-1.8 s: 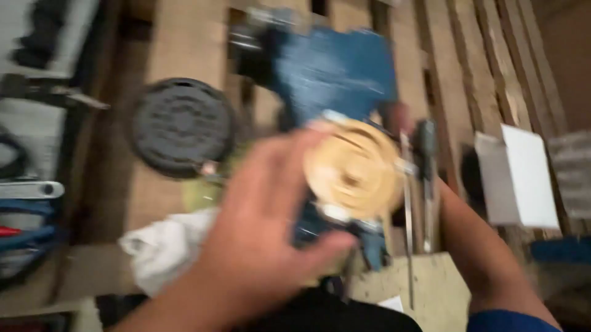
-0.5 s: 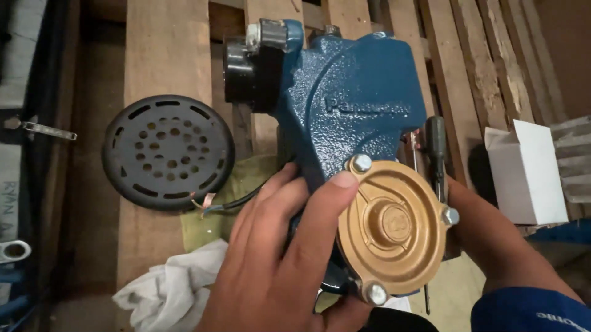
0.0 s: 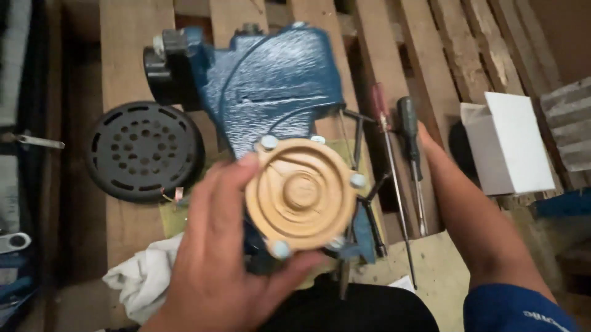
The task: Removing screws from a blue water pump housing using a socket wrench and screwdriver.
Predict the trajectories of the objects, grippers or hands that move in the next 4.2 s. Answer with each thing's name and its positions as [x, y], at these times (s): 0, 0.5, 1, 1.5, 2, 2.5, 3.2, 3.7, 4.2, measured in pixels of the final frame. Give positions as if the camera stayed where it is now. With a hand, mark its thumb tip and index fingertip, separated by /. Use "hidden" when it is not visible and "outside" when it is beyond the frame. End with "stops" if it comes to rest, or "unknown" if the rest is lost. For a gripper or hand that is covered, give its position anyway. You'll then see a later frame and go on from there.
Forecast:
black Y-shaped socket wrench: [367, 201] [367, 201] [360, 203] [551, 240] [519, 198] [471, 237] [517, 164] [528, 159] [527, 170]
left hand: [321, 258]/[254, 164] [321, 273]/[254, 180] [316, 279]/[245, 196] [319, 304]/[258, 208] [314, 307]/[249, 201] [313, 323]/[243, 216] [314, 313]/[254, 216] [317, 308]/[256, 219] [319, 308]/[261, 215]
right hand: [407, 103]/[399, 120] [459, 103]/[442, 106] [361, 218]/[359, 204] outside/[560, 254] outside outside/[533, 275] outside/[473, 175] [552, 230]/[496, 186] [496, 210]/outside

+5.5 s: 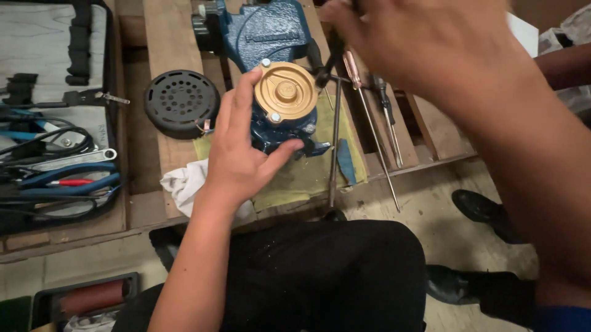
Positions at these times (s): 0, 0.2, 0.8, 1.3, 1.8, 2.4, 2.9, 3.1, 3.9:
black Y-shaped socket wrench: [345, 48] [340, 51] [380, 29] [389, 20] [382, 24] [404, 30] [362, 16] outside [358, 6]
blue water pump with brass cover: [272, 72] [272, 72] [286, 66] [290, 69] [288, 72] [312, 104] [275, 84] [265, 90] [274, 84]
left hand: [302, 137]/[260, 72] [303, 138]/[260, 71] [313, 139]/[280, 67] [306, 143]/[281, 65] [303, 145]/[282, 67] [338, 97]/[339, 58] [324, 101]/[308, 68] [311, 101]/[310, 70] [316, 75]/[313, 75]

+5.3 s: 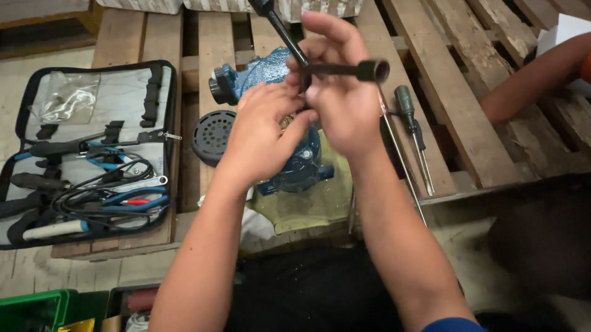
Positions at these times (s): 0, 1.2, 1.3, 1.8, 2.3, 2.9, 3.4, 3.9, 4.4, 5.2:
black Y-shaped socket wrench: [307, 68] [317, 65] [318, 68] [348, 70] [327, 73] [336, 67] [345, 84] [341, 68] [343, 74] [342, 89]
blue water pump with brass cover: [277, 115] [281, 114] [280, 111] [274, 107] [274, 106] [281, 108] [287, 105] [285, 108] [277, 105] [287, 111]
left hand: [310, 116]/[313, 109] [320, 131]/[321, 125] [325, 132]/[320, 125] [325, 124]/[323, 118] [324, 121]/[319, 123] [331, 131]/[327, 120] [323, 126]/[324, 119] [331, 124]/[328, 117] [317, 129]/[322, 114] [334, 153]/[328, 116]
right hand: [306, 80]/[304, 25] [327, 65]/[299, 67] [343, 49]/[314, 68] [356, 30]/[329, 38] [330, 67]/[325, 21] [341, 26]/[325, 75] [324, 65]/[318, 45] [346, 39]/[327, 30] [336, 70]/[321, 57] [330, 54]/[288, 57]

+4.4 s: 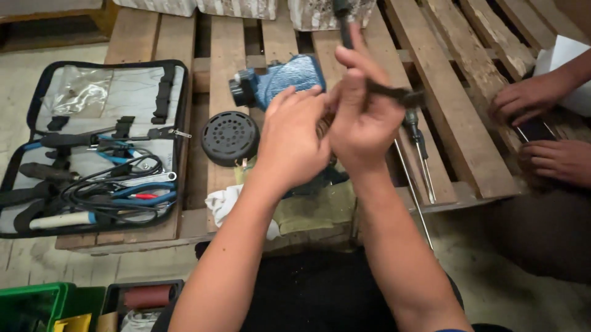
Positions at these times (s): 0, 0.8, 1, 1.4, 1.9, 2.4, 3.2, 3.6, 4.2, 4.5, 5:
black Y-shaped socket wrench: [360, 78] [358, 93] [369, 89] [341, 87] [358, 82] [365, 86] [357, 83] [346, 87] [348, 81] [351, 86] [364, 84]
left hand: [329, 131]/[333, 117] [344, 155]/[340, 119] [348, 131]/[338, 130] [337, 123]/[334, 114] [345, 127]/[339, 118] [352, 139]/[342, 120] [345, 132]/[338, 131] [343, 126]/[336, 117] [335, 128]/[330, 127] [334, 130]/[334, 120] [336, 150]/[325, 109]
right hand: [355, 74]/[339, 62] [349, 59]/[308, 61] [362, 53]/[317, 51] [366, 76]/[343, 50] [376, 56]/[358, 45] [365, 41]/[335, 85] [370, 60]/[326, 84] [387, 69]/[420, 37] [344, 52]/[331, 22] [355, 79]/[337, 62] [372, 73]/[366, 34]

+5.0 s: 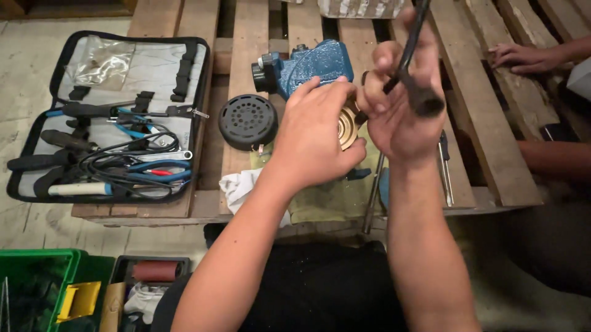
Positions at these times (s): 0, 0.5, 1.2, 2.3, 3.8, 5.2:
black Y-shaped socket wrench: [403, 74] [381, 59] [393, 78] [401, 70] [414, 52] [405, 87]
blue water pump with brass cover: [319, 92] [323, 97] [329, 101] [331, 106] [319, 103] [323, 108]
small silver hex bolt: hidden hidden hidden hidden [358, 116] [325, 135]
left hand: [362, 142]/[355, 98] [359, 146]/[358, 96] [359, 148]/[327, 91] [357, 155]/[320, 98] [346, 151]/[307, 98] [317, 138]/[320, 127]
right hand: [413, 62]/[411, 19] [420, 39]/[367, 51] [421, 34]/[382, 80] [398, 84]/[382, 75] [410, 65]/[389, 58] [375, 75]/[374, 105]

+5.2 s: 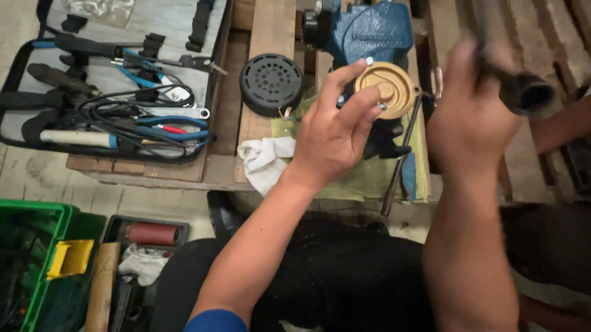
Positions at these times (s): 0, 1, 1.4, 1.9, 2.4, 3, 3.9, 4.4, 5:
black Y-shaped socket wrench: [488, 63] [415, 48] [390, 62] [409, 49] [400, 47] outside [436, 19] [400, 12] [406, 17]
small silver hex bolt: [381, 106] hidden hidden [262, 129] stops
left hand: [374, 109]/[378, 97] [252, 126]/[249, 131] [264, 125]/[263, 126] [265, 126]/[257, 121] [406, 143]/[376, 53] [399, 131]/[377, 53] [384, 115]/[376, 47] [383, 60]/[389, 64] [380, 57]/[392, 60]
right hand: [457, 44]/[442, 80] [395, 48]/[414, 76] [402, 61]/[404, 66] [390, 53]/[406, 74] [400, 63]/[402, 70] outside/[445, 3] [414, 11]/[391, 47] [457, 67]/[462, 24] [477, 158]/[491, 162]

